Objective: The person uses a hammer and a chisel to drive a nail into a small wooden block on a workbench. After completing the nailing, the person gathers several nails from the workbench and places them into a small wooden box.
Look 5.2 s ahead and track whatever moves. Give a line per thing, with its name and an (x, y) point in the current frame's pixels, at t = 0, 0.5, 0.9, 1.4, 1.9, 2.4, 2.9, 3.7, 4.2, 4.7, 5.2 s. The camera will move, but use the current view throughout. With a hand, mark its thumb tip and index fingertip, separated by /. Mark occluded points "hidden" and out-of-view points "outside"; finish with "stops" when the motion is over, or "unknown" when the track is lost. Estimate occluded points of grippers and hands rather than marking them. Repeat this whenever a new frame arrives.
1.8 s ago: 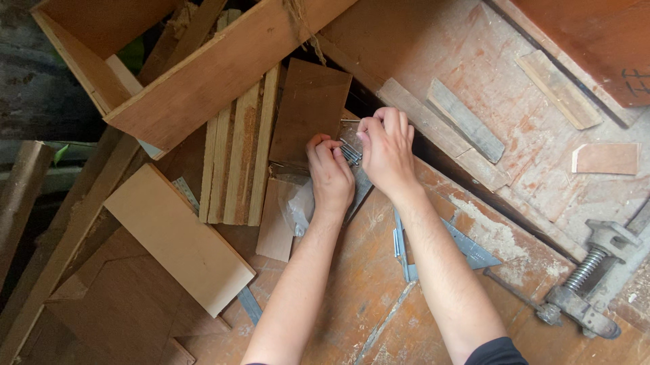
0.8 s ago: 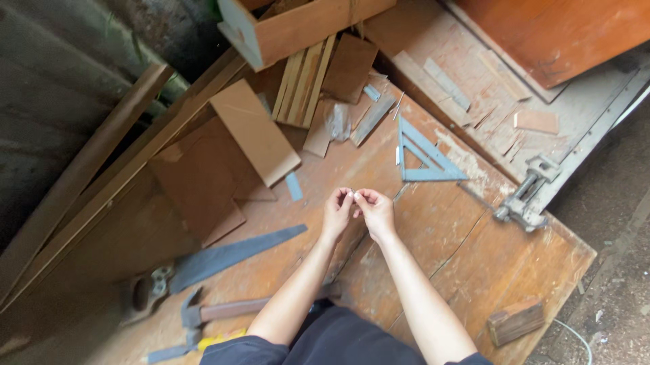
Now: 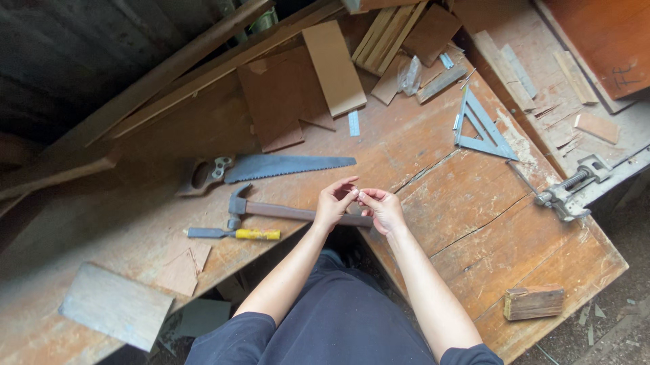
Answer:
small metal nail: (356, 193) (351, 199) (308, 185) (296, 187) (317, 180) (346, 178) (354, 178) (356, 179) (356, 179) (358, 173) (313, 179)
left hand: (355, 192)/(355, 184) (342, 200)/(342, 197) (297, 185)/(297, 183) (284, 184)/(286, 182) (312, 176)/(311, 175) (344, 168)/(342, 164) (353, 170)/(352, 164) (354, 169)/(353, 165) (355, 169)/(354, 165) (360, 162)/(359, 159) (388, 107)/(395, 88)
right hand: (363, 195)/(361, 192) (350, 203)/(349, 199) (299, 188)/(299, 184) (286, 188)/(286, 183) (313, 175)/(313, 173) (349, 171)/(348, 170) (363, 169)/(366, 166) (365, 170)/(366, 166) (364, 170)/(366, 167) (367, 159)/(370, 155) (408, 107)/(412, 104)

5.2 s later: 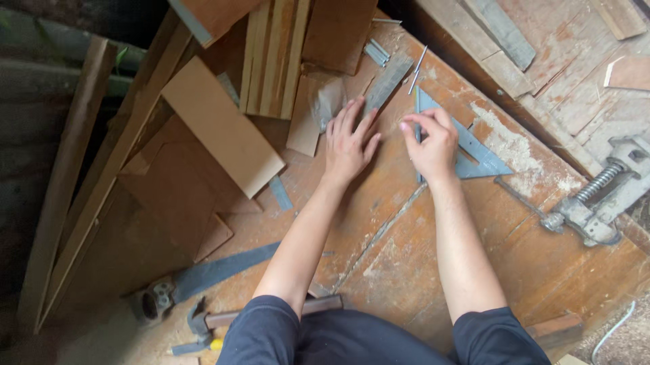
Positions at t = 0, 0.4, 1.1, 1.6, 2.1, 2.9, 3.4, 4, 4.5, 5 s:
small dark brown plywood rectangle: (338, 30) (338, 30) (338, 30) (338, 30) outside (366, 8) (421, 77) (433, 74) stops
left hand: (376, 139)/(372, 114) (370, 133)/(370, 112) (375, 130)/(369, 113) (377, 128)/(371, 112) (376, 124)/(369, 108) (378, 127)/(371, 109) (381, 125)/(368, 107) (385, 124)/(373, 101) stops
right hand: (403, 128)/(407, 121) (401, 44)/(408, 34) (383, 27)/(381, 16) (380, 27)/(381, 18) (359, 17)/outside outside (449, 51)/(461, 19) (377, 28)/(372, 24) outside outside

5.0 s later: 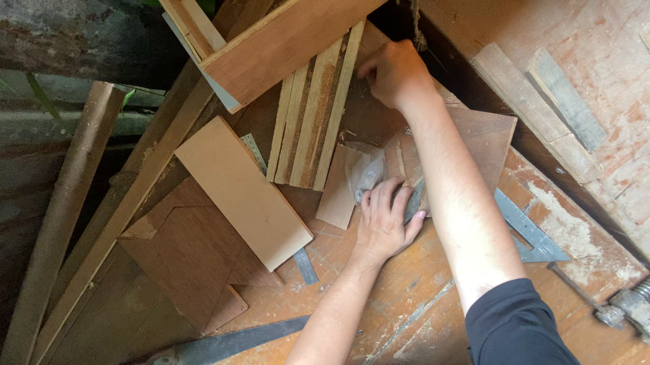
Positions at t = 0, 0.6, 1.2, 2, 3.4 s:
thin silver nail: hidden hidden hidden (385, 356) (408, 342)
left hand: (422, 214)/(408, 187) (423, 215)/(409, 189) (419, 224)/(409, 203) (374, 347)/(374, 340) outside
right hand: (376, 73)/(362, 70) (369, 108)/(357, 109) (391, 152)/(391, 141) (386, 355)/(382, 349) (414, 347)/(413, 340)

